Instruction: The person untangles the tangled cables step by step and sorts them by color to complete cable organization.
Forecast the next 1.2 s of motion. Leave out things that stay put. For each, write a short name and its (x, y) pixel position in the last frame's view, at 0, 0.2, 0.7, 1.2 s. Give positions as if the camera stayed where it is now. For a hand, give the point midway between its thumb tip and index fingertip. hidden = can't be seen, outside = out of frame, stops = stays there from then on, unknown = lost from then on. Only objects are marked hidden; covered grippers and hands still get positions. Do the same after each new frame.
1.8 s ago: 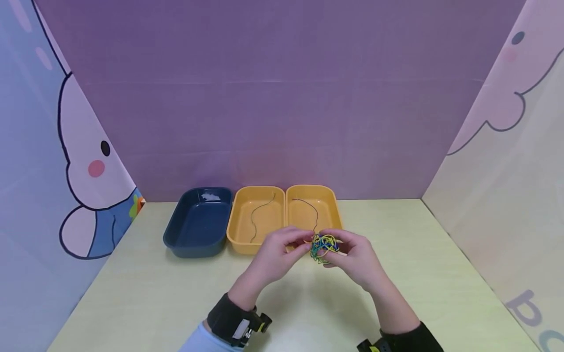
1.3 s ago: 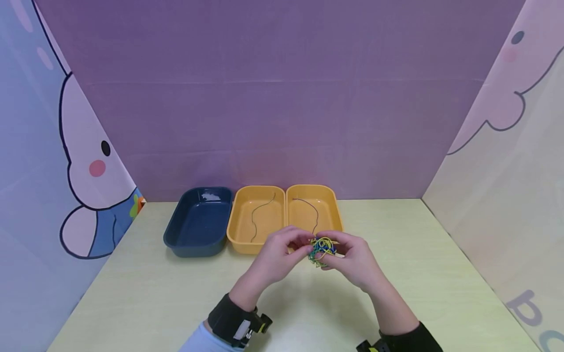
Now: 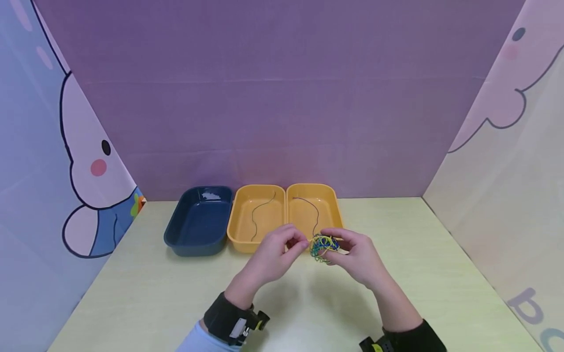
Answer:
thin yellow cable: (311, 242) (310, 239) (306, 234) (305, 232)
left hand: (304, 241) (300, 239) (293, 233) (288, 229)
right hand: (316, 240) (318, 239) (322, 236) (326, 235)

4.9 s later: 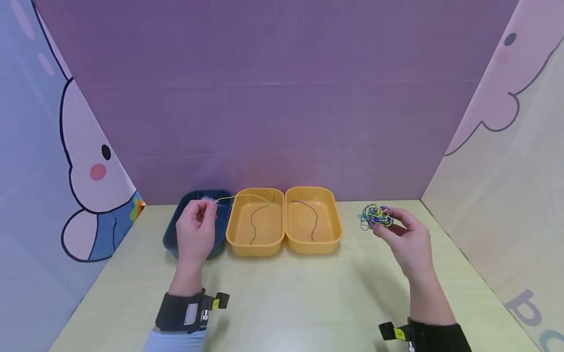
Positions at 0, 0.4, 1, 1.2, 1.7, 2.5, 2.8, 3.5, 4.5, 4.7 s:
thin yellow cable: hidden (248, 195) (239, 188) (225, 186) (208, 188) (194, 196) (180, 193) (208, 221) (215, 227) (215, 227)

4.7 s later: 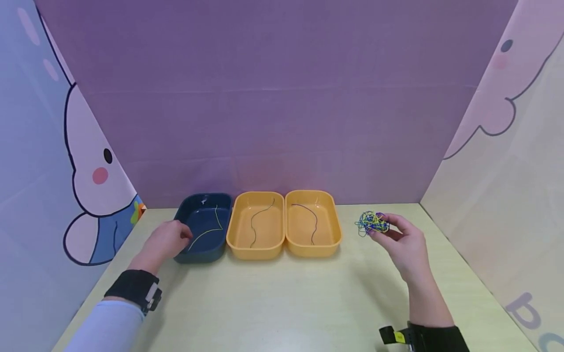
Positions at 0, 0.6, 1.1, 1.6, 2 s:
left hand: (194, 234) (201, 199) (227, 201) (244, 209) (253, 212)

